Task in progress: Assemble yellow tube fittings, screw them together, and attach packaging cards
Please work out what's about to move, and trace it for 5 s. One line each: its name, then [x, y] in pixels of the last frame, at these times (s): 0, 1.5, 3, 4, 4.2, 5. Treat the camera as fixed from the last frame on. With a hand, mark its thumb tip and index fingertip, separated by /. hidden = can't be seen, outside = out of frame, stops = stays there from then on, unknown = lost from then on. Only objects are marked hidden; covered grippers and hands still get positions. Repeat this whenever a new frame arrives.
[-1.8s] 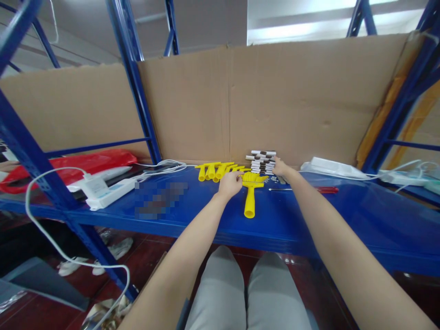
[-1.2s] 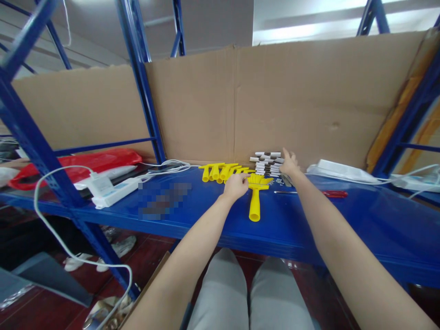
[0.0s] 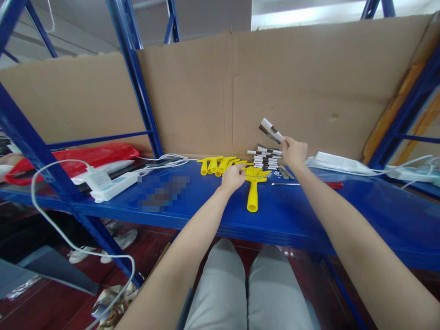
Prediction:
yellow scraper with tube handle: [253, 191] [253, 191] [250, 187] [219, 160] [222, 161] [231, 163]
black and white packaging card: [272, 132] [259, 152] [270, 150] [264, 160] [262, 162] [256, 164]
left hand: [241, 170]/[246, 165] [242, 159]/[240, 161] [253, 180]/[247, 183] [225, 154]/[226, 160] [235, 154]/[231, 161] [243, 157]/[240, 162]
right hand: [284, 140]/[282, 140] [270, 152]/[271, 156] [281, 148]/[281, 153] [273, 151]/[276, 157] [271, 153]/[274, 159] [267, 158]/[270, 163]

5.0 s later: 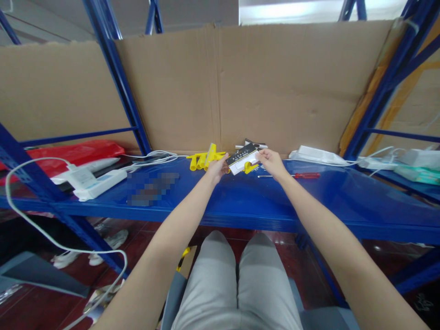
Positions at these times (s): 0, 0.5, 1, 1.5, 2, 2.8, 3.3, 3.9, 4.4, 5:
yellow scraper with tube handle: [219, 158] [224, 158] [241, 164] [240, 164] [242, 162] [245, 161] [241, 162] [242, 167] [245, 168] [247, 169]
black and white packaging card: [243, 159] [241, 160] [238, 159] [238, 159] [243, 156] [247, 150] [230, 146] [230, 148] [233, 150] [236, 154]
left hand: [230, 152]/[228, 157] [232, 153]/[232, 155] [237, 158]/[237, 159] [236, 157]/[235, 156] [234, 157]/[235, 154] [239, 160]/[242, 158] [224, 154]/[224, 152] [224, 151]/[225, 152] [225, 152]/[228, 155] [224, 155]/[225, 153]
right hand: [251, 152]/[256, 157] [250, 154]/[255, 158] [247, 152]/[252, 157] [245, 158]/[248, 156] [245, 163]/[247, 149] [247, 159]/[253, 146] [244, 164]/[249, 145] [244, 174]/[237, 160] [243, 172]/[240, 167] [245, 166]/[242, 168]

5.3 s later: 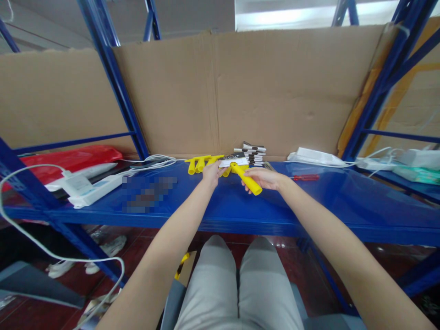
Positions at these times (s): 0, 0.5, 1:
yellow scraper with tube handle: [244, 176] [246, 177] [254, 173]
left hand: [221, 161]/[220, 157] [224, 162]/[222, 159] [234, 160]/[229, 159]
right hand: [242, 175]/[240, 176] [242, 175]/[239, 163] [248, 173]/[243, 154]

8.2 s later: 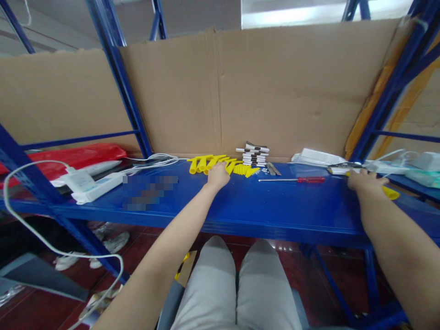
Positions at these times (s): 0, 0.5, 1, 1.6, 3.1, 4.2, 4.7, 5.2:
yellow scraper with tube handle: [382, 189] [368, 183] stops
yellow scraper with tube handle: hidden hidden hidden hidden [214, 163] [249, 156] [259, 160] [256, 169]
left hand: [225, 171]/[230, 163] [229, 176]/[230, 172] [232, 172]/[230, 168] [213, 169]/[214, 162] [212, 159]/[219, 155] [238, 156]/[243, 159] [247, 164]/[252, 165] [252, 177]/[255, 165]
right hand: [352, 172]/[348, 171] [337, 166]/[337, 162] [297, 156]/[295, 152] [297, 164]/[294, 159] [293, 166]/[289, 161] [285, 150]/[278, 155] [280, 164]/[279, 157] [272, 166]/[270, 158]

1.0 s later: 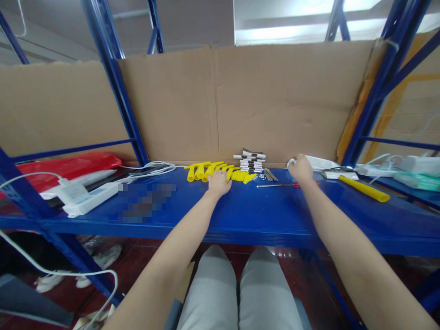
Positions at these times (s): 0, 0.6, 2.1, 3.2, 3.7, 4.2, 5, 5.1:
yellow scraper with tube handle: hidden hidden [212, 170] [247, 162] [256, 166] [253, 175] [241, 185] [240, 185]
left hand: [229, 179]/[227, 174] [211, 176]/[211, 168] [210, 166]/[216, 162] [236, 163]/[241, 165] [244, 171]/[250, 172] [249, 183]/[252, 171] [242, 187]/[247, 180] [240, 187]/[245, 182]
right hand: [292, 161]/[290, 157] [292, 169]/[289, 163] [289, 171]/[285, 166] [280, 156]/[274, 160] [276, 169]/[275, 162] [268, 171]/[267, 164] [267, 175]/[264, 172] [279, 173]/[273, 172]

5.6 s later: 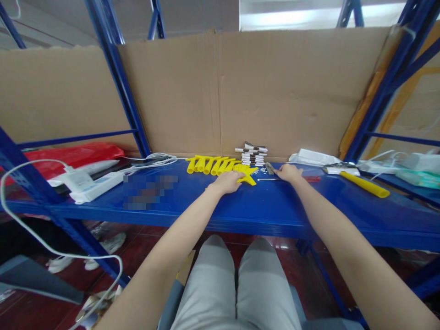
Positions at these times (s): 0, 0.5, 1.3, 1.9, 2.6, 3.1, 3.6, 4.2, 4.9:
thin metal blade: [270, 169] [271, 168] [275, 168] [256, 170] [253, 172] [252, 171] [255, 170] stops
left hand: [239, 182]/[246, 177] [240, 182]/[246, 178] [240, 182]/[246, 177] [241, 180]/[247, 174] [241, 177]/[248, 168] [241, 177]/[250, 171] stops
right hand: [273, 169]/[277, 174] [270, 171]/[278, 172] [272, 167]/[275, 168] [259, 172]/[263, 172] [254, 176]/[259, 178] [253, 178]/[258, 180] [252, 178]/[258, 180] stops

